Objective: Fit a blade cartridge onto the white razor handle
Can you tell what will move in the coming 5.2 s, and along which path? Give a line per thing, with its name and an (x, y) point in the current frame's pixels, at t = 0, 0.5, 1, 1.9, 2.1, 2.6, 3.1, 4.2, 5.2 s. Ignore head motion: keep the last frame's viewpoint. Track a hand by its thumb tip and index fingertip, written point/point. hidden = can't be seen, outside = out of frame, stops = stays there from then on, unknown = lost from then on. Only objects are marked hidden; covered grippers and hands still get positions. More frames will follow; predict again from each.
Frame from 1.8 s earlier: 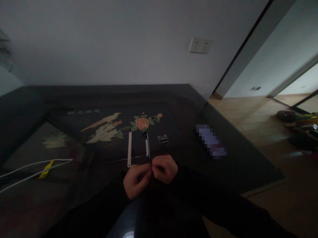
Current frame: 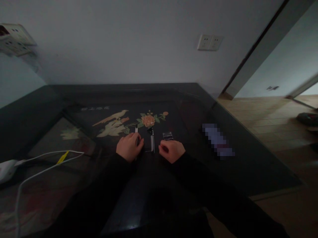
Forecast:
black and silver razor handle: (153, 141) (154, 140) (154, 140) (160, 145) (168, 138) (162, 142) (161, 143) (161, 143) (164, 136)
blade cartridge with green strip: (151, 129) (153, 129) (157, 130) (159, 133) (166, 124) (151, 139) (150, 140) (150, 141) (143, 136)
left hand: (142, 140)/(140, 141) (155, 143)/(151, 146) (156, 145)/(151, 148) (160, 152)/(159, 150) (151, 143)/(151, 140) (150, 143)/(149, 137) (150, 143)/(150, 137) (151, 145)/(148, 139) (144, 139)/(143, 133)
right hand: (160, 147)/(162, 152) (159, 148)/(161, 153) (159, 148)/(162, 152) (158, 145)/(157, 142) (166, 136)/(165, 131) (158, 145)/(155, 137) (159, 146)/(154, 139) (160, 146)/(152, 140) (162, 139)/(160, 131)

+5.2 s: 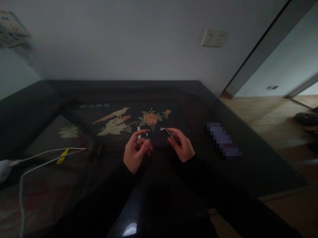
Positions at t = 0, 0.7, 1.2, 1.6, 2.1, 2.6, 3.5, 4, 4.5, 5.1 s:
black and silver razor handle: (170, 135) (160, 140) (162, 145) (163, 141) stops
blade cartridge with green strip: (147, 135) (149, 136) (157, 142) (161, 146) (162, 148) (157, 148) (150, 142) (149, 143) (156, 143) (157, 147)
left hand: (151, 139)/(148, 132) (153, 143)/(149, 133) (158, 147)/(156, 136) (161, 151)/(161, 140) (161, 152)/(162, 142) (161, 152)/(163, 145) (146, 141)/(149, 137) (146, 141)/(151, 137) (156, 147)/(156, 142) (156, 148)/(158, 145)
right hand: (168, 138)/(166, 130) (158, 139)/(158, 139) (163, 136)/(158, 137) (162, 143)/(161, 152) (160, 145)/(162, 152) (160, 148)/(161, 151) (150, 153)/(152, 140) (152, 151)/(156, 143) (157, 144)/(153, 144) (158, 147)/(152, 150)

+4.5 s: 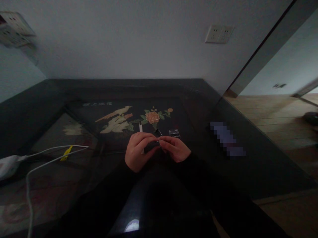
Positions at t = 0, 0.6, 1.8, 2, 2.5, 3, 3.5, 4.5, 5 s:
blade cartridge with green strip: (158, 141) (159, 145) (166, 134) (172, 134) (174, 131) (176, 130) (176, 131) (177, 132) (174, 131)
slim white toothbrush-like handle: (141, 130) (141, 130) (142, 141) (140, 138) (143, 129) (163, 138) (163, 138) (163, 140) (166, 142)
left hand: (158, 145)/(158, 140) (158, 146)/(160, 143) (144, 137)/(140, 132) (143, 140)/(141, 132) (144, 134)/(143, 128) (160, 152)/(160, 138) (159, 151)/(160, 138) (161, 152)/(160, 141) (163, 155)/(163, 143)
right hand: (159, 142)/(155, 142) (160, 145)/(154, 148) (166, 136)/(162, 133) (172, 137)/(167, 134) (175, 132)/(169, 131) (181, 130)/(172, 132) (179, 132)/(170, 130) (178, 133)/(170, 132) (178, 134)/(170, 131)

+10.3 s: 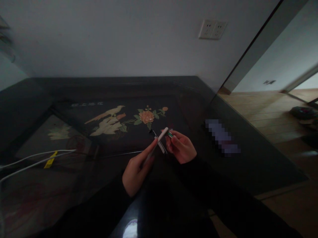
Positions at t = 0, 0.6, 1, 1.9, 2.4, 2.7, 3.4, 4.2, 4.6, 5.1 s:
left hand: (154, 157)/(156, 140) (156, 162)/(161, 144) (153, 157)/(157, 140) (155, 160)/(160, 143) (153, 157)/(155, 140) (155, 161)/(160, 144) (153, 158)/(156, 141) (153, 156)/(154, 140) (156, 162)/(161, 145) (153, 157)/(155, 140)

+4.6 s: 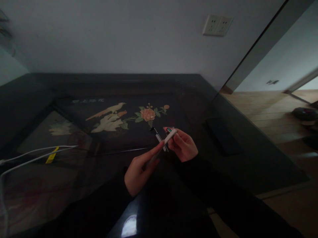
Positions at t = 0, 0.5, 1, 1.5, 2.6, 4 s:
slim white toothbrush-like handle: (163, 144) (157, 140) (163, 144) (157, 140) (157, 140) (162, 143)
left hand: (158, 160)/(163, 143) (155, 154)/(157, 137) (158, 159)/(163, 142) (154, 153)/(157, 137) (154, 154)/(156, 137) (158, 159)/(162, 142)

